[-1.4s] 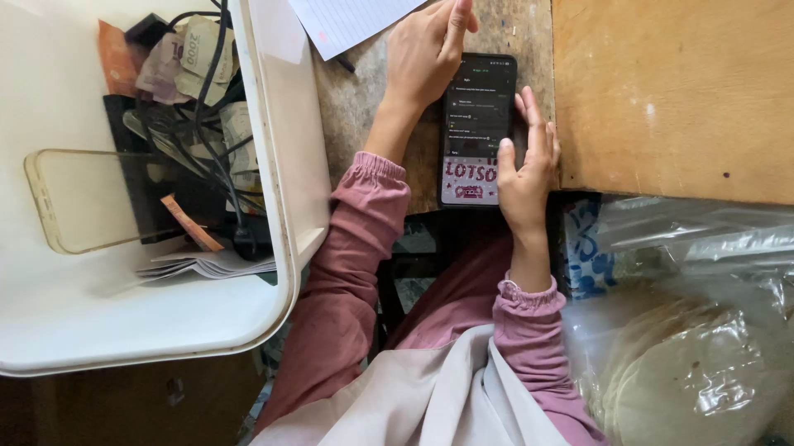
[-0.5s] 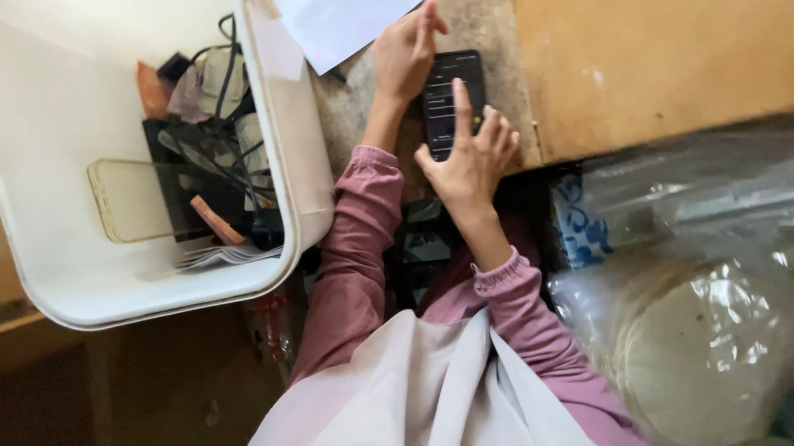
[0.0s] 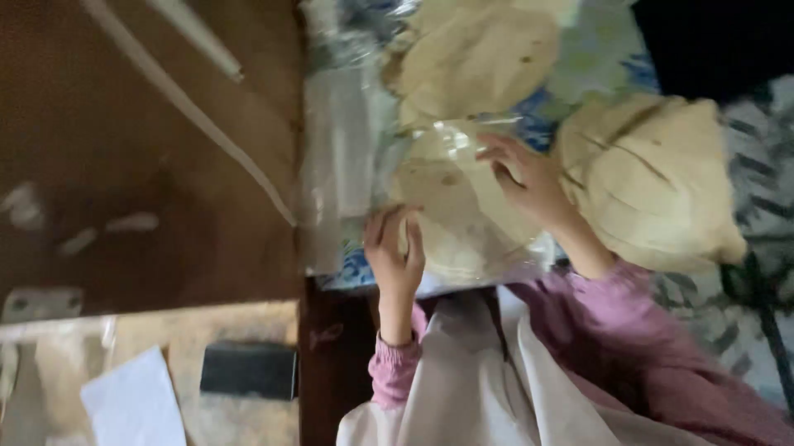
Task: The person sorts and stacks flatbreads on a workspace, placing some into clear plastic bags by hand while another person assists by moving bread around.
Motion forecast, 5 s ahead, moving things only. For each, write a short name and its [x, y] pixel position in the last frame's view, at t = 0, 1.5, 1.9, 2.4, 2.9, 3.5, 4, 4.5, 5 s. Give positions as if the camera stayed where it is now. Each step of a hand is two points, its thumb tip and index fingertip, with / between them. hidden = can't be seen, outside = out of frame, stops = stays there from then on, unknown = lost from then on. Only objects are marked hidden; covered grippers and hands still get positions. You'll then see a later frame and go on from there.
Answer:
round flatbread with a crease and a few brown spots: [658, 188] [658, 188] [787, 241] [769, 252] outside [704, 326] [670, 252] [793, 161] [575, 160]
left hand: [408, 220]/[403, 207] [578, 180]/[583, 143] [584, 191]/[589, 154] [580, 189]/[584, 153] [627, 232]/[639, 178] [623, 333]/[628, 328] [589, 320]/[604, 259] [597, 241]/[624, 221] [518, 142]/[507, 131]
right hand: [493, 168]/[483, 138] [741, 218]/[778, 210] [789, 236]/[784, 242] [785, 222]/[768, 231] [732, 230]/[729, 226] unknown

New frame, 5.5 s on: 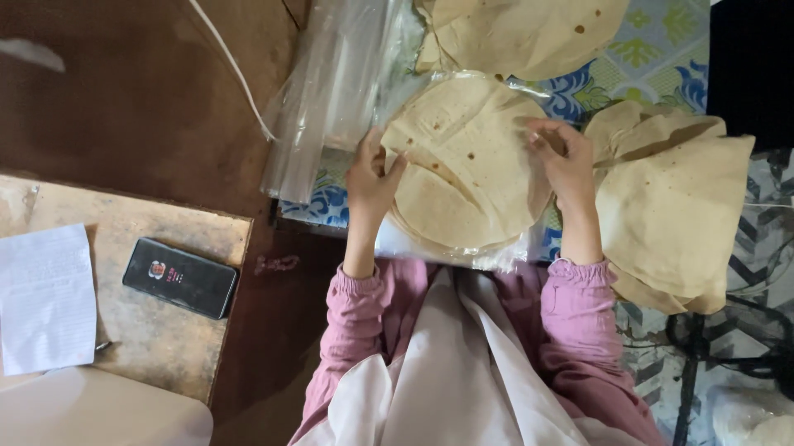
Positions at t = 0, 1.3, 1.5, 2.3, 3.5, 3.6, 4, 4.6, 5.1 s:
pale round flatbread: [676, 217] [676, 217] [676, 217] [676, 217] [676, 217] [676, 217] [676, 217] [676, 217] [640, 222]
clear plastic sheet: hidden hidden hidden [319, 97] [449, 170] [448, 170] [449, 168] [464, 177] [464, 177]
left hand: [405, 160]/[382, 130] [399, 182]/[366, 145] [455, 188]/[441, 151] [325, 101]/[324, 96] [373, 141]/[367, 143] [375, 144]/[366, 145] [365, 162]/[364, 169] [355, 172]/[353, 164] [359, 176]/[356, 171]
right hand: [531, 138]/[530, 125] [522, 166]/[530, 135] [484, 172]/[490, 139] [459, 182]/[478, 138] [528, 140]/[544, 124] [530, 140]/[546, 124] [537, 151]/[554, 128] [605, 182]/[625, 155] [735, 179]/[720, 184]

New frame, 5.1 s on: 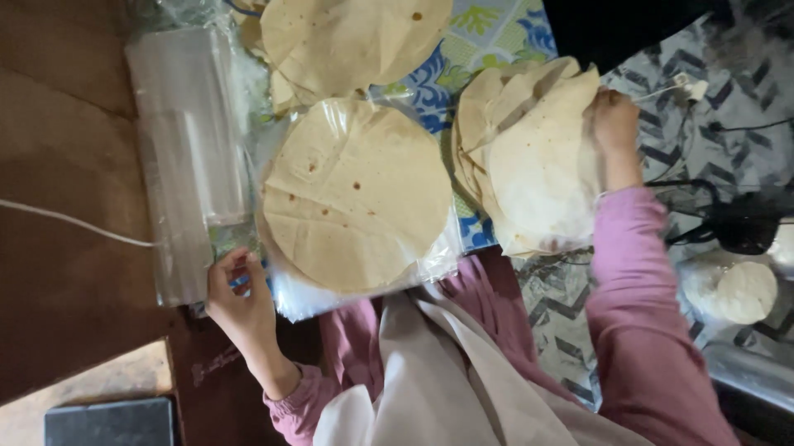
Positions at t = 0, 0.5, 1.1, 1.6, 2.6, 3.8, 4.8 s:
pale round flatbread: [546, 164] [557, 162] [549, 175] [532, 406] [340, 191] [327, 194] [225, 184]
left hand: [250, 256]/[245, 251] [238, 290]/[229, 287] [255, 290]/[247, 284] [468, 365]/[468, 344] [263, 200]/[255, 201] [274, 246]/[270, 258] [244, 252]/[247, 254]
right hand: [604, 95]/[595, 102] [621, 108]/[626, 103] [567, 204]/[569, 201] [653, 424]/[602, 425] [411, 135]/[396, 121] [407, 128]/[401, 110] [309, 113]/[276, 118]

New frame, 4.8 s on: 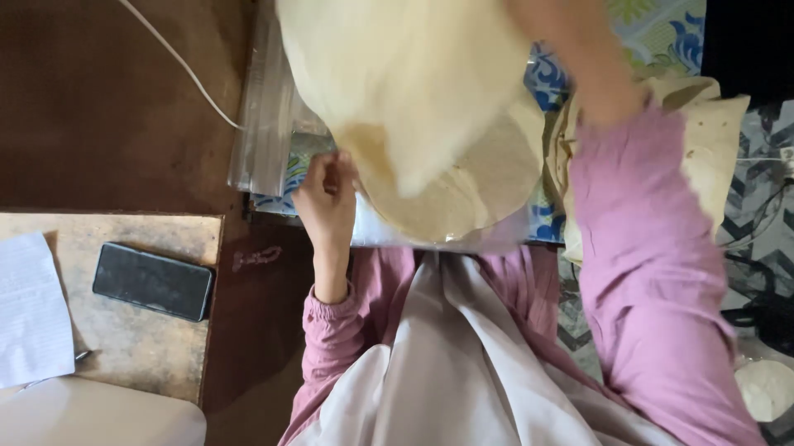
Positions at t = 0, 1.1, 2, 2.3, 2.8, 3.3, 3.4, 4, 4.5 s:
pale round flatbread: [403, 74] outside outside outside hidden hidden hidden hidden hidden
round flatbread with many brown speckles: [710, 155] [710, 155] [702, 196] [685, 208] [620, 392] [588, 367] [573, 356] [443, 154] [442, 135]
left hand: [350, 158]/[348, 162] [392, 167]/[366, 118] [383, 176]/[368, 152] [389, 178]/[379, 152] [535, 334]/[555, 287] [528, 420]/[562, 349] [490, 359]/[493, 318] [392, 125]/[352, 67] [374, 116]/[343, 63]
right hand: [485, 44]/[453, 36] [723, 169]/[765, 149] [770, 179]/[770, 195] [637, 168]/[640, 172] outside/[675, 436] [701, 402]/[664, 351] [680, 406]/[660, 353] [528, 124]/[533, 74] [531, 114]/[529, 80]

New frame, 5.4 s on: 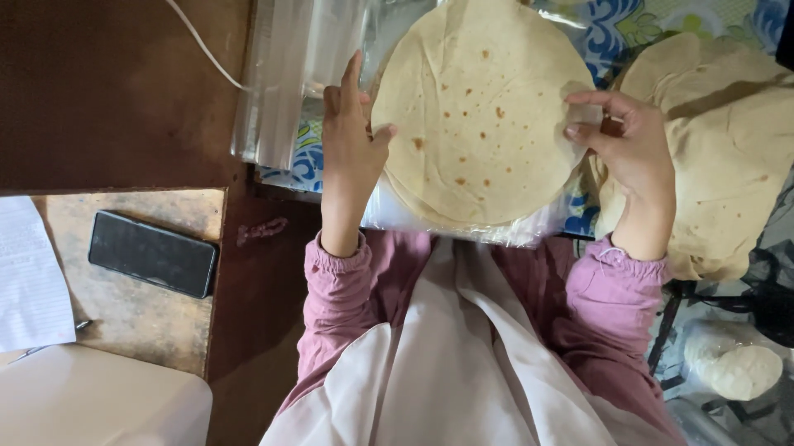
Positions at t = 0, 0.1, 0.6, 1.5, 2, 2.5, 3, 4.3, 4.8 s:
clear plastic sheet: hidden hidden hidden [335, 50] [423, 122] [482, 146] [507, 134] [477, 123] [469, 124]
bunch of clear plastic sheets: [288, 74] [288, 74] [288, 74] [327, 59] [404, 132] [464, 175] [443, 169] [290, 38] [290, 38]
left hand: [392, 130]/[354, 48] [384, 134]/[352, 55] [446, 114]/[442, 57] [343, 77]/[335, 71] [365, 145]/[361, 138] [399, 224]/[468, 191] [436, 189]/[440, 166] [393, 50]/[352, 14] [370, 152]/[354, 165]
right hand: [572, 132]/[572, 100] [571, 134]/[571, 103] [528, 115]/[560, 65] [491, 138]/[512, 84] [512, 255]/[457, 204] [455, 209]/[480, 211] [515, 198]/[530, 197] [599, 69]/[578, 81] [562, 127]/[592, 98]

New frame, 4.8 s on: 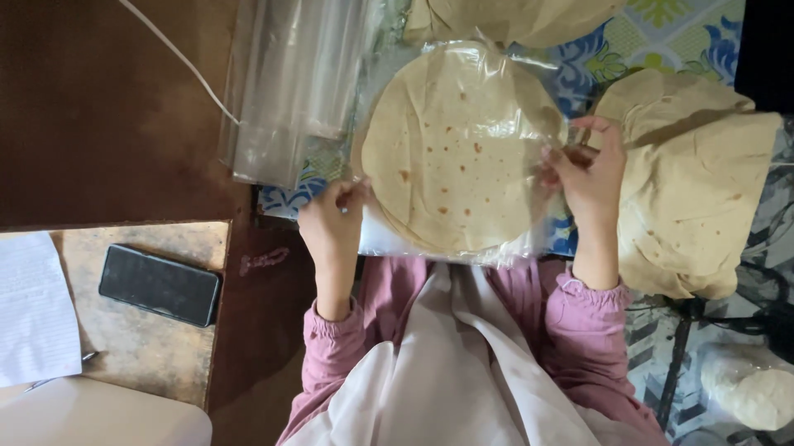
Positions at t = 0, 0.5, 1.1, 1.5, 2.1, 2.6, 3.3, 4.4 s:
wrinkled pale flatbread: [692, 196] [692, 196] [692, 196] [692, 196] [692, 196] [678, 210] [663, 203] [692, 140]
left hand: [365, 182]/[351, 194] [371, 208]/[361, 206] [378, 229]/[371, 221] [363, 218]/[361, 208] [379, 178]/[378, 163] [351, 183]/[351, 173] [355, 187]/[354, 180] [340, 198]/[338, 188]
right hand: [546, 151]/[572, 123] [539, 150]/[574, 126] [548, 161]/[549, 152] [555, 167]/[553, 152] [673, 175]/[731, 138] [768, 185]/[782, 184] [733, 187]/[741, 196] [764, 80]/[734, 84]

